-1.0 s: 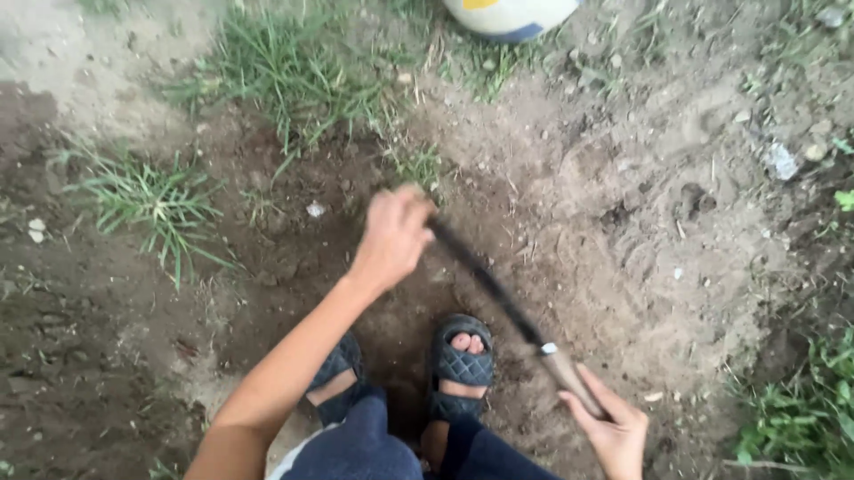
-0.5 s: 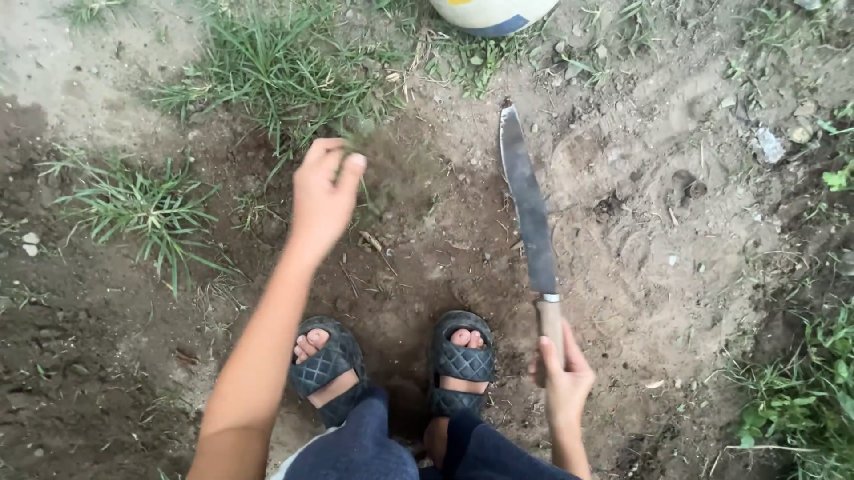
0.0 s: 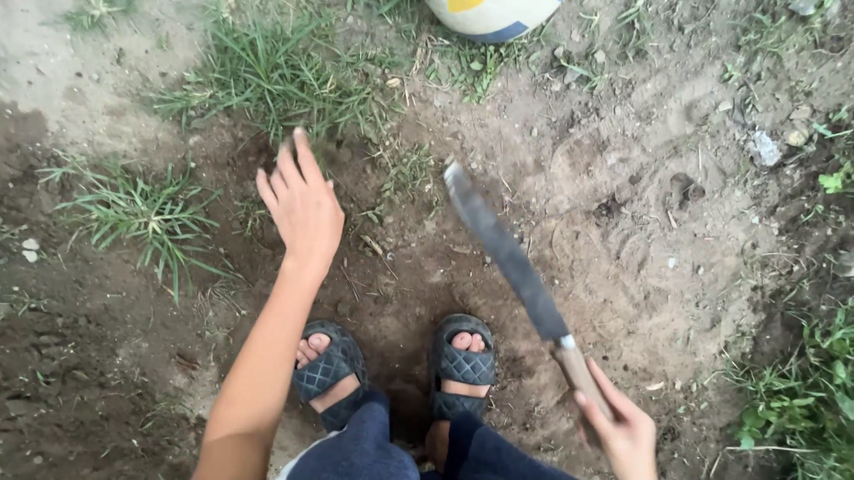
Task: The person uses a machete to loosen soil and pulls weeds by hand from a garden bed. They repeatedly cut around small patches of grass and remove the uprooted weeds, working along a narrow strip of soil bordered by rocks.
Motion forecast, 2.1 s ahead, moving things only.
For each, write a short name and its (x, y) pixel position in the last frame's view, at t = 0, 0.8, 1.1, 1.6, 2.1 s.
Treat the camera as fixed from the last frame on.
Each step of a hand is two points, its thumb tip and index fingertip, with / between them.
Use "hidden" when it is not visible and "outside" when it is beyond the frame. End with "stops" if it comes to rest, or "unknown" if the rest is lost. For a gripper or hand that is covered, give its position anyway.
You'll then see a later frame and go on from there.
machete with wooden handle: (534, 296) (521, 299) (549, 320) (498, 300) (543, 278)
left hand: (326, 185)/(304, 137) (514, 261)/(504, 255) (543, 282)/(530, 285) (486, 254)/(476, 248) (427, 197)/(415, 165)
right hand: (577, 407)/(593, 364) (557, 381)/(568, 345) (611, 429)/(614, 384) (516, 364)/(531, 333) (551, 365)/(564, 338)

